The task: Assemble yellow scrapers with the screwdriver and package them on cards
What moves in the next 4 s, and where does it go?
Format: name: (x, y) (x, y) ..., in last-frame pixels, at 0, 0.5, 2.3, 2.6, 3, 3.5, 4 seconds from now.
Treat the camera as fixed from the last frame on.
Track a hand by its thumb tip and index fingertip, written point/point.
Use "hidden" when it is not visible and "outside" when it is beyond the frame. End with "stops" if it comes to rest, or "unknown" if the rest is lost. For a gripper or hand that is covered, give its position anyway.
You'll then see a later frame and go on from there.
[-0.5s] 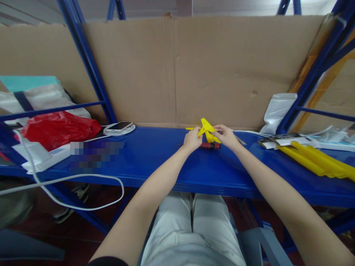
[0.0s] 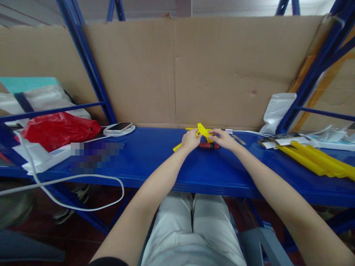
metal scraper blade: (239, 139) (239, 139) hidden hidden (237, 133) (208, 130) (207, 131)
right hand: (208, 136)/(207, 134) (236, 135)/(242, 136) unknown

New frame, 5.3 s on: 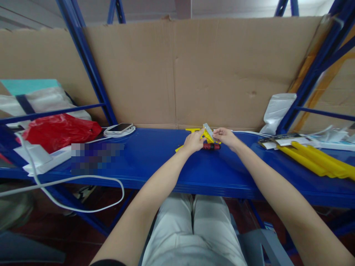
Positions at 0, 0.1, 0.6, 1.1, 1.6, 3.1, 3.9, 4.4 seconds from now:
metal scraper blade: (209, 131) (209, 131) (211, 132) (216, 135) (219, 136) (209, 133) stops
left hand: (205, 139)/(206, 129) (205, 139)/(207, 130) (206, 139)/(211, 133) (209, 141)/(215, 135) (211, 142)/(218, 136) (205, 139)/(209, 132) stops
right hand: (211, 136)/(213, 134) (212, 135)/(213, 133) (212, 134)/(213, 134) (213, 132)/(215, 134) (215, 131)/(216, 133) (211, 135)/(212, 137) (218, 141)/(218, 143) (225, 141)/(223, 142)

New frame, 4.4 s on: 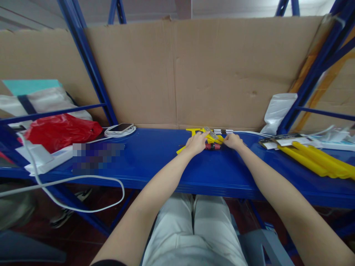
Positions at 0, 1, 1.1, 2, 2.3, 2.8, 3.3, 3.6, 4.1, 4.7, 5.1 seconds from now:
yellow scraper clamp plate: (221, 139) (230, 144) (229, 143) (225, 132) (221, 134) (219, 137) (218, 137) (214, 135) stops
left hand: (205, 138)/(208, 132) (206, 139)/(208, 130) (206, 139)/(208, 131) (207, 140)/(208, 131) (209, 141)/(210, 134) (212, 143)/(213, 137) (212, 142)/(215, 137) (208, 139)/(211, 135) stops
right hand: (225, 142)/(223, 142) (227, 138)/(227, 140) (226, 141)/(226, 143) (225, 128)/(225, 130) (219, 129)/(218, 131) (217, 131)/(216, 132) (214, 131)/(217, 133) (215, 129)/(218, 131) (212, 133)/(212, 136) (235, 135)/(231, 134) (235, 140)/(229, 137)

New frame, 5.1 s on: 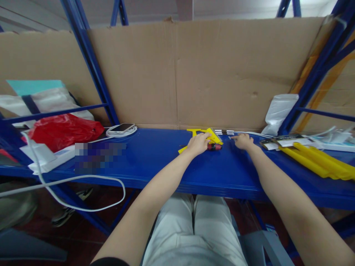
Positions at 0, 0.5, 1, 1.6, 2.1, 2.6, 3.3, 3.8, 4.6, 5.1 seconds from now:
right hand: (235, 141)/(229, 137) (233, 141)/(229, 138) (228, 143)/(227, 144) (216, 133)/(216, 134) (215, 134)/(219, 131) (209, 133)/(213, 136) (213, 134)/(214, 135) (239, 143)/(234, 139) stops

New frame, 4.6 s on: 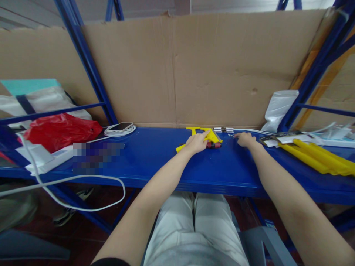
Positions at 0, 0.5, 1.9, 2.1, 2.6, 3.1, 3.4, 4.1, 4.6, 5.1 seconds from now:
yellow scraper handle: (201, 137) (201, 137) (198, 138) (196, 145) (196, 147) (196, 147) stops
yellow scraper clamp plate: (213, 136) (213, 136) (209, 125) (207, 125) (207, 126) (205, 126) (199, 126) (195, 128) stops
red and black screwdriver: (213, 145) (213, 145) hidden hidden hidden hidden (211, 145) (228, 124) (230, 121) (230, 121)
left hand: (207, 140)/(209, 130) (207, 140)/(209, 130) (209, 131)/(210, 126) (207, 134)/(209, 134) (208, 136)/(209, 134) (206, 134)/(206, 133) (202, 134)/(202, 132) stops
right hand: (237, 140)/(232, 137) (237, 139)/(233, 137) (232, 131)/(229, 129) (221, 129)/(222, 127) (211, 131)/(215, 129) (211, 133)/(215, 131) (211, 149)/(215, 147) (235, 109)/(239, 117) (246, 105)/(245, 114) (246, 106)/(244, 114)

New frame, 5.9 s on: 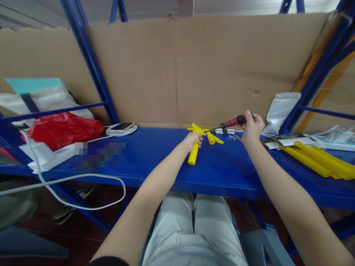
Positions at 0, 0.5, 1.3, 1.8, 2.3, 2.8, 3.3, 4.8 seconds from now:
right hand: (248, 108)/(247, 115) (249, 108)/(246, 114) (242, 110)/(243, 114) (242, 114)/(240, 114) unknown

